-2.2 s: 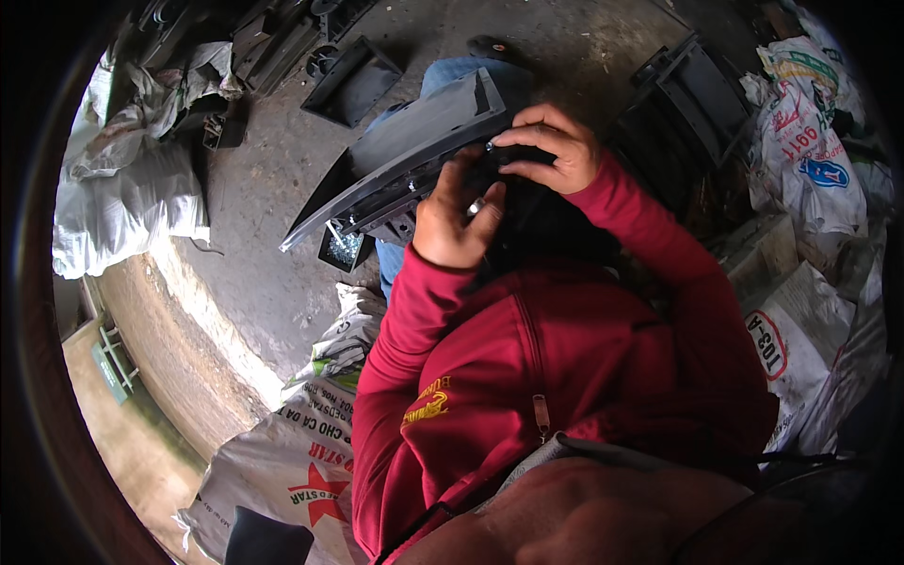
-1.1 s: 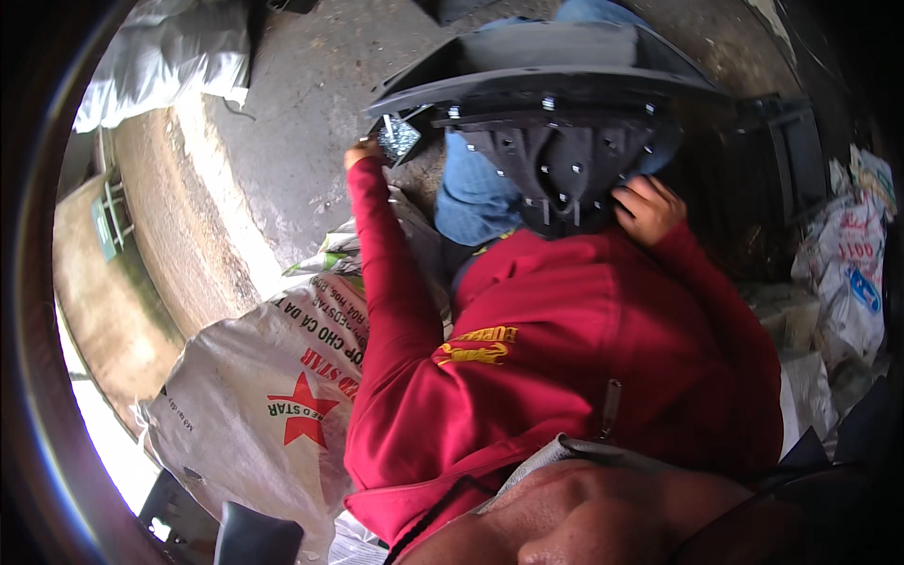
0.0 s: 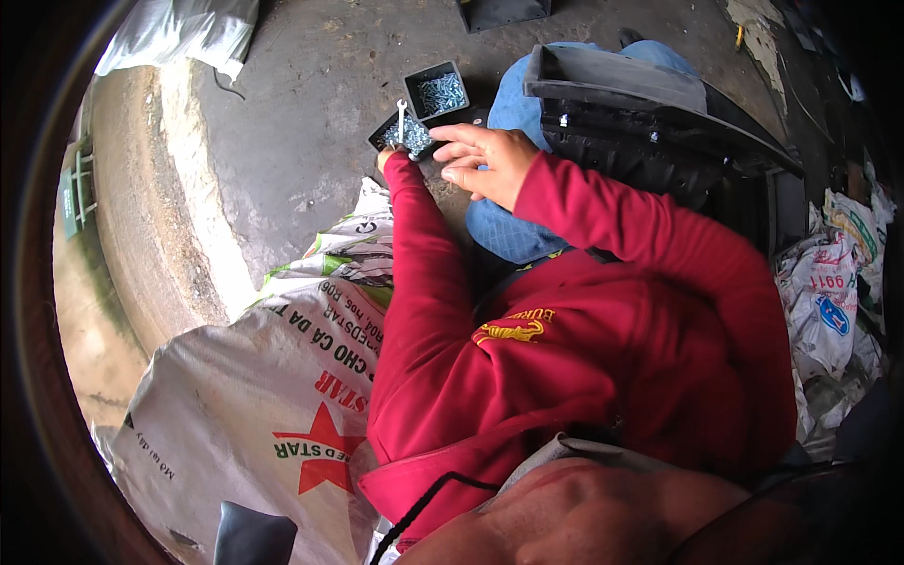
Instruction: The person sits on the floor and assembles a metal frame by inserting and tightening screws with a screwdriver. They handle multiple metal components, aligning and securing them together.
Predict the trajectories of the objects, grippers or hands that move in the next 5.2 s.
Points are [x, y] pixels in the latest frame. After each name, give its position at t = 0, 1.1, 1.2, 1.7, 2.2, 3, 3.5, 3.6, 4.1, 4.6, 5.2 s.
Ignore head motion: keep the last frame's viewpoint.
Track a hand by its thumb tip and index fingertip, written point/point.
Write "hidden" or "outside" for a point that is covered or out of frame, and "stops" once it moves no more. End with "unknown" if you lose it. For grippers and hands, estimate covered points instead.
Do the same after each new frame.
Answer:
black metal frame assembly: [643, 127] [660, 123] [658, 122] [659, 115] [669, 117] [674, 120] [667, 124] [665, 123] [663, 120] stops
silver combination wrench: hidden [677, 160] [676, 159] [685, 154] [662, 149] [669, 155] [663, 175] [667, 173] [675, 182] [674, 187] [676, 194]
left hand: [398, 143]/[395, 149] [686, 160]/[695, 147] [684, 155]/[693, 142] [683, 146]/[692, 134] [675, 144]/[676, 126] [682, 151]/[684, 133] [680, 174]/[685, 143] [683, 172]/[687, 143] [686, 176]/[695, 147] [684, 177]/[691, 150] [685, 184]/[697, 151]
right hand: [448, 172]/[433, 137] [696, 188]/[717, 163] [689, 184]/[709, 162] [682, 177]/[710, 152] [680, 178]/[711, 157] [687, 178]/[715, 158] stops

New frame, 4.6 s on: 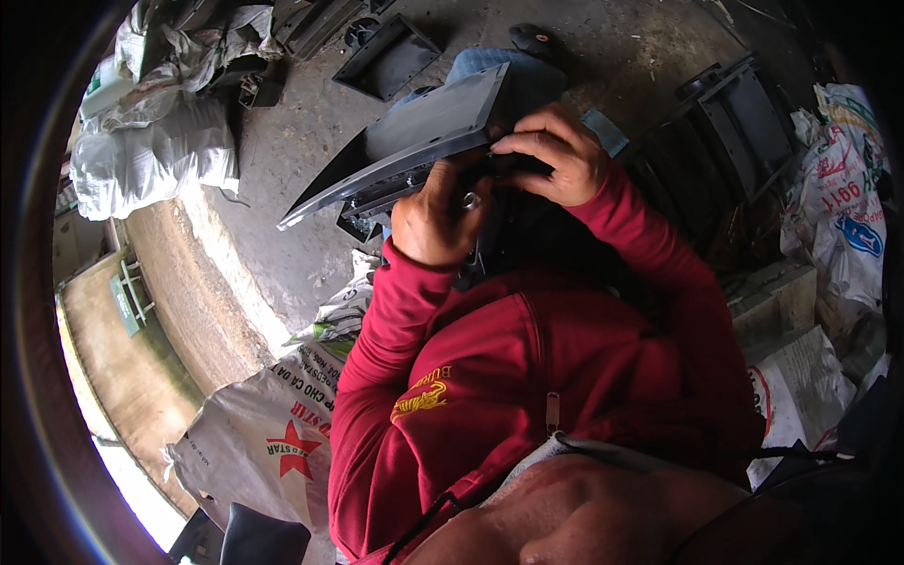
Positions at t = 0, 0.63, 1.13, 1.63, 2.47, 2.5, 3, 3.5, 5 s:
silver combination wrench: [468, 203] [474, 208] [469, 208] [453, 201] [387, 268] [374, 278] [369, 241] [452, 236] [456, 241]
left hand: [480, 186]/[474, 156] [488, 191]/[478, 154] [488, 190]/[484, 147] [461, 187]/[473, 154] [439, 262]/[421, 198] [437, 273]/[412, 203] [431, 222]/[420, 199] [473, 206]/[482, 174] [481, 192]/[481, 173]

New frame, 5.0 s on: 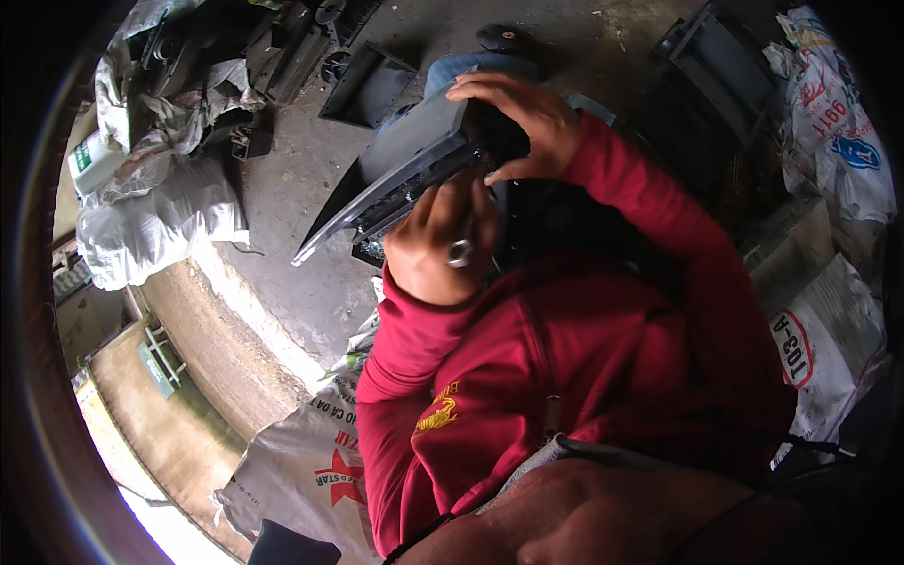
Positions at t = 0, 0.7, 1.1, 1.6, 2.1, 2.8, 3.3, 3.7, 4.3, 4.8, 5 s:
silver combination wrench: [463, 240] [440, 231] [404, 235] [445, 243] [400, 243] [431, 232] [467, 242] [394, 241] [519, 204] [428, 235] [504, 224]
left hand: [477, 188]/[473, 170] [463, 182]/[461, 173] [440, 189]/[447, 192] [461, 208]/[474, 173] [450, 193]/[452, 177] [465, 179]/[459, 170] [484, 170]/[472, 180] [440, 188]/[449, 176] [501, 161]/[482, 178] [455, 185]/[448, 186] [494, 174]/[485, 173]

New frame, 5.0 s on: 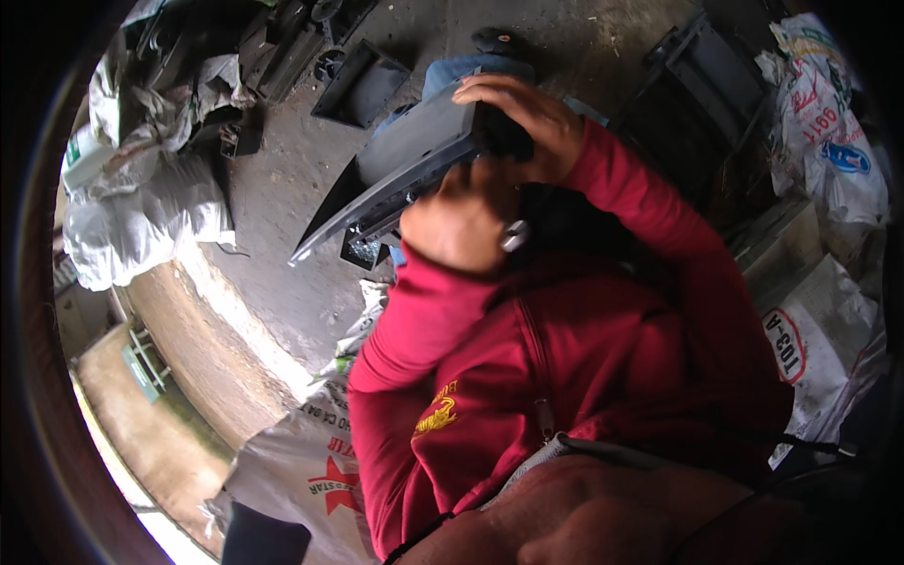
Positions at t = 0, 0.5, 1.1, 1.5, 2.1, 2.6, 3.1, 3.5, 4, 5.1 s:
black metal frame assembly: [421, 162] [422, 170] [420, 165] [424, 158] [419, 163] [431, 166] [426, 169] [426, 163] [424, 170] [446, 172]
silver combination wrench: [510, 223] [425, 233] [414, 224] [537, 198] [476, 235] [432, 215] [537, 192] [433, 225] [563, 176] [440, 222]
left hand: [501, 172]/[492, 171] [452, 188]/[453, 187] [439, 190]/[454, 189] [500, 161]/[497, 147] [489, 171]/[480, 174] [458, 178]/[469, 182] [515, 153]/[497, 162] [456, 172]/[459, 179] [526, 144]/[512, 150] [468, 179]/[484, 184]
right hand: [493, 174]/[464, 94] [496, 171]/[467, 93] [494, 169]/[464, 95] [493, 167]/[463, 94] [492, 163]/[464, 91] [498, 169]/[470, 93] [498, 151]/[471, 88] [495, 169]/[468, 90] [499, 136]/[470, 92] [509, 169]/[484, 99]

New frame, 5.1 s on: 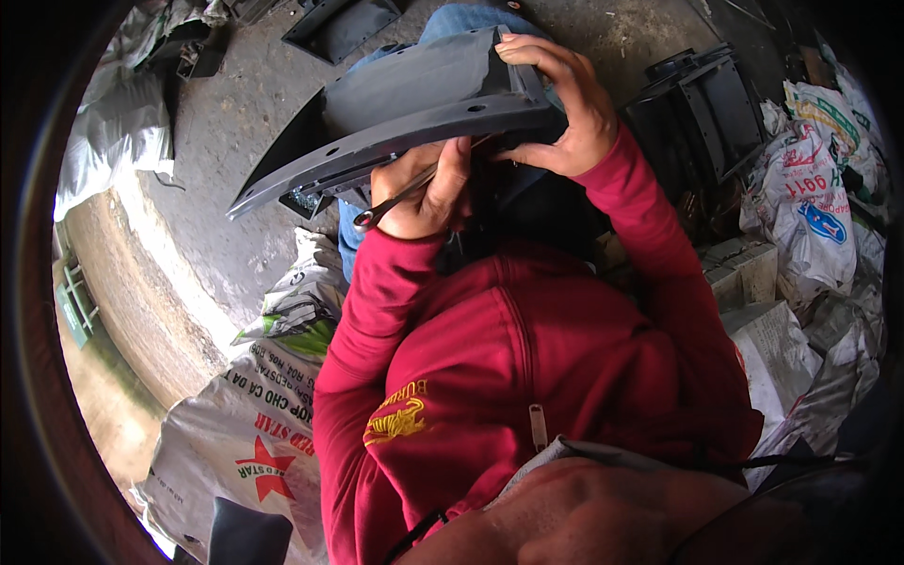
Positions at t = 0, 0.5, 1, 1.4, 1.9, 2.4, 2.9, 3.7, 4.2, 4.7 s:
black metal frame assembly: [431, 127] [381, 198] [425, 4] [466, 47] [461, 121] [441, 140] [434, 140] [463, 134] [439, 131] [439, 131]
silver combination wrench: [417, 185] [260, 249] [270, 149] [278, 141] [247, 138] [235, 156] [214, 225] [305, 176] [273, 194] [330, 245]
left hand: [465, 142]/[476, 150] [247, 218]/[300, 210] [290, 138]/[279, 106] [316, 111]/[265, 129] [328, 125]/[308, 114] [300, 144]/[283, 123] [226, 207]/[225, 181] [320, 190]/[313, 193] [274, 181]/[278, 177] [342, 236]/[348, 200]
right hand: [505, 140]/[512, 57] [322, 179]/[288, 128] outside [623, 13]/outside [561, 53]/[505, 34] [531, 160]/[543, 114] [532, 162]/[596, 105] [612, 127]/[628, 61] [423, 194]/[386, 201] [375, 181]/[349, 197]

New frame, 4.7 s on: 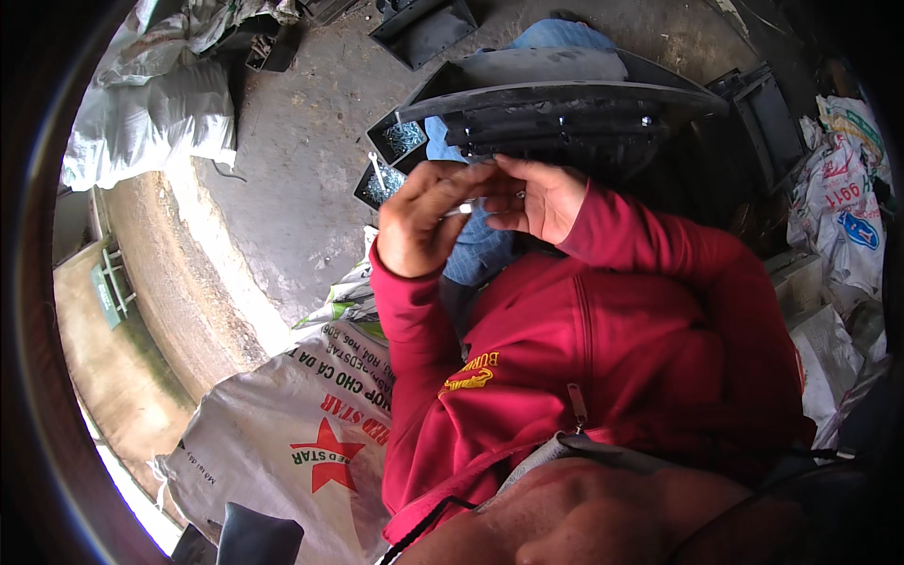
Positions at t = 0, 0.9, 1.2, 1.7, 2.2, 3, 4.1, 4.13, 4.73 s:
black metal frame assembly: [558, 120] [556, 103] [561, 103] stops
silver combination wrench: [455, 212] [455, 133] [464, 134] [452, 138] [434, 157] [454, 157] [455, 162] [452, 161] [447, 161]
left hand: [463, 207]/[484, 167] [462, 129]/[450, 108] [472, 127]/[457, 109] [459, 131]/[454, 114] [448, 158]/[451, 131] [460, 157]/[457, 129] [457, 157]/[466, 130] [456, 158]/[465, 130] [451, 156]/[457, 129]
right hand: [501, 157]/[470, 173] [503, 148]/[494, 128] [505, 145]/[502, 138] [498, 146]/[482, 120] [502, 148]/[485, 117] [498, 148]/[476, 119] [504, 158]/[485, 124] [503, 158]/[483, 124] [501, 149]/[474, 121]

